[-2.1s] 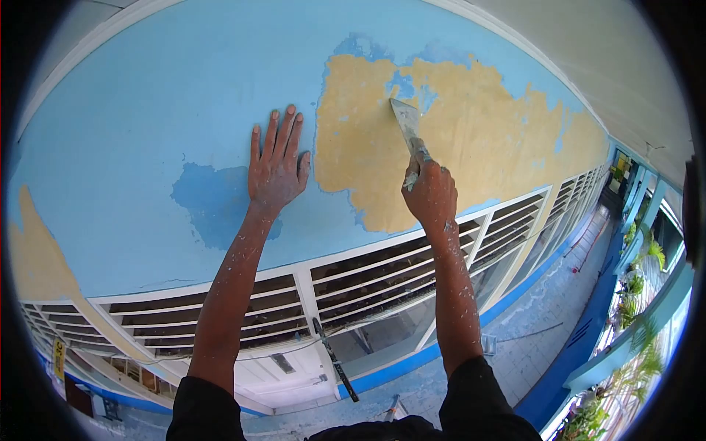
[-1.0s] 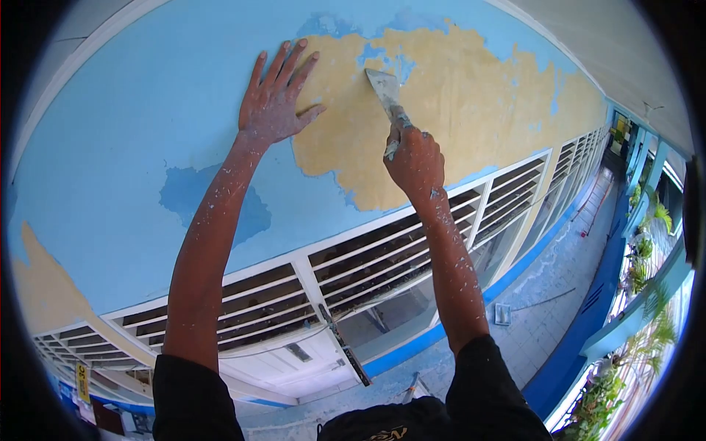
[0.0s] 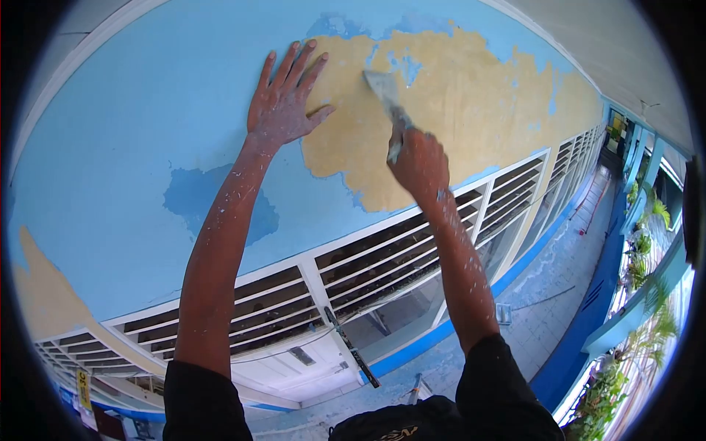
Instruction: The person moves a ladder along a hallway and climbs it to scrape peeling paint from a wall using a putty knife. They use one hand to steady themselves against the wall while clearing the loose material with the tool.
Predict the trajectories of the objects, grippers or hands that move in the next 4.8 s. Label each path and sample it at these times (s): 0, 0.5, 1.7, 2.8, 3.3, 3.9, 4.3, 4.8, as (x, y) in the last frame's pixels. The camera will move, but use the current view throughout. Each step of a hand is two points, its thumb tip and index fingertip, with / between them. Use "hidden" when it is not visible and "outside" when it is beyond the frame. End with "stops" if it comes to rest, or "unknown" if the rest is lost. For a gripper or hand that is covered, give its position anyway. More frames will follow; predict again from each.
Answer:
metal putty knife: (393, 107) (391, 97) (413, 96) (415, 81) (402, 72) (490, 231) (472, 350) (394, 237)
left hand: (330, 107)/(325, 57) (330, 105)/(323, 56) (330, 105)/(322, 56) (330, 104)/(325, 54) (330, 105)/(325, 56) (321, 143)/(323, 91) (319, 166)/(321, 115) (254, 152)/(237, 106)
right hand: (399, 131)/(402, 131) (397, 123)/(404, 129) (417, 120)/(425, 128) (419, 107)/(421, 95) (401, 106)/(406, 103) (496, 251)/(489, 263) (473, 351)/(466, 359) (405, 257)/(401, 240)

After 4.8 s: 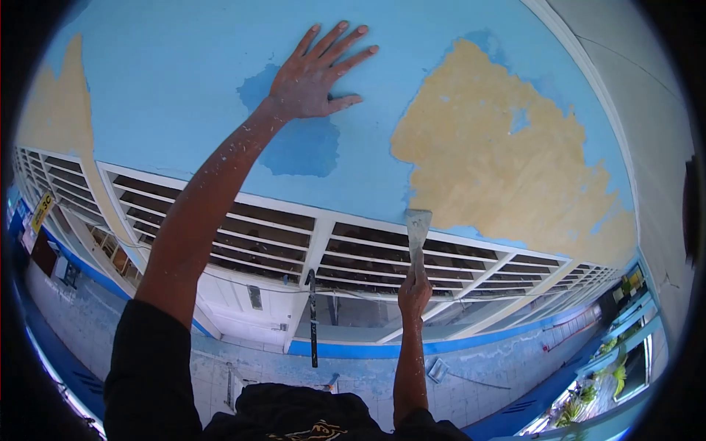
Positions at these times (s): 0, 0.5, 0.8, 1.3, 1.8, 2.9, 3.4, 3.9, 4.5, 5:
metal putty knife: (417, 248) (412, 242) (405, 241) (402, 226) (411, 202) (415, 210) (411, 203) (401, 220) (397, 199) (398, 226)
right hand: (415, 271)/(421, 254) (412, 261)/(414, 242) (403, 260)/(409, 240) (398, 249)/(406, 229) (403, 235)/(414, 214) (408, 240)/(420, 220) (400, 234)/(417, 209) (393, 243)/(406, 221) (389, 231)/(404, 206) (392, 247)/(405, 225)

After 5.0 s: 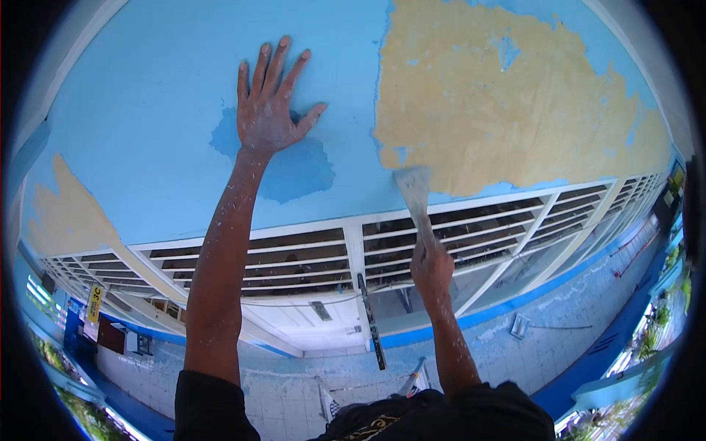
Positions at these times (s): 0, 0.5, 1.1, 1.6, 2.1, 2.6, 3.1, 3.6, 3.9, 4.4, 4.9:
metal putty knife: (419, 212) (421, 192) (441, 224) (436, 220) (421, 202) (437, 218) (429, 227) (420, 223) (422, 222) (422, 217) (408, 197)
right hand: (421, 236)/(426, 209) (421, 223)/(428, 195) (451, 252)/(449, 230) (444, 244)/(442, 224) (435, 233)/(432, 214) (440, 242)/(442, 221) (428, 250)/(437, 227) (420, 245)/(426, 222) (424, 246)/(427, 223) (425, 242)/(427, 219) (417, 230)/(419, 206)

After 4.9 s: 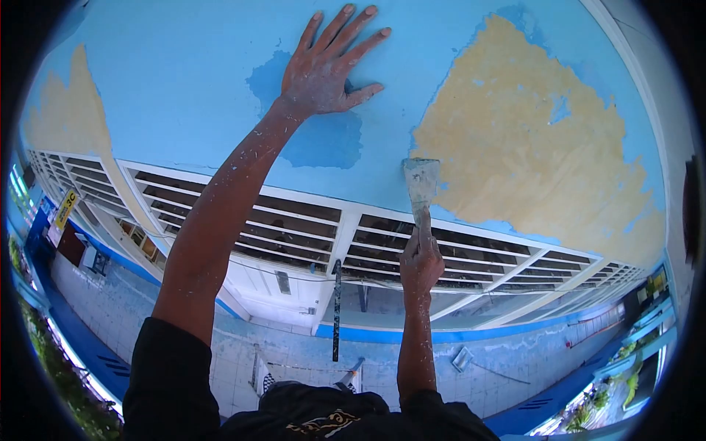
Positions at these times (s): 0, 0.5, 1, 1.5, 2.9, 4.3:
metal putty knife: (421, 204) (419, 237) (423, 226) (426, 222) (429, 212) (435, 229)
right hand: (418, 238)/(428, 216) (414, 256)/(425, 239) (416, 252)/(428, 234) (416, 250)/(431, 231) (417, 245)/(434, 224) (408, 239)/(427, 232)

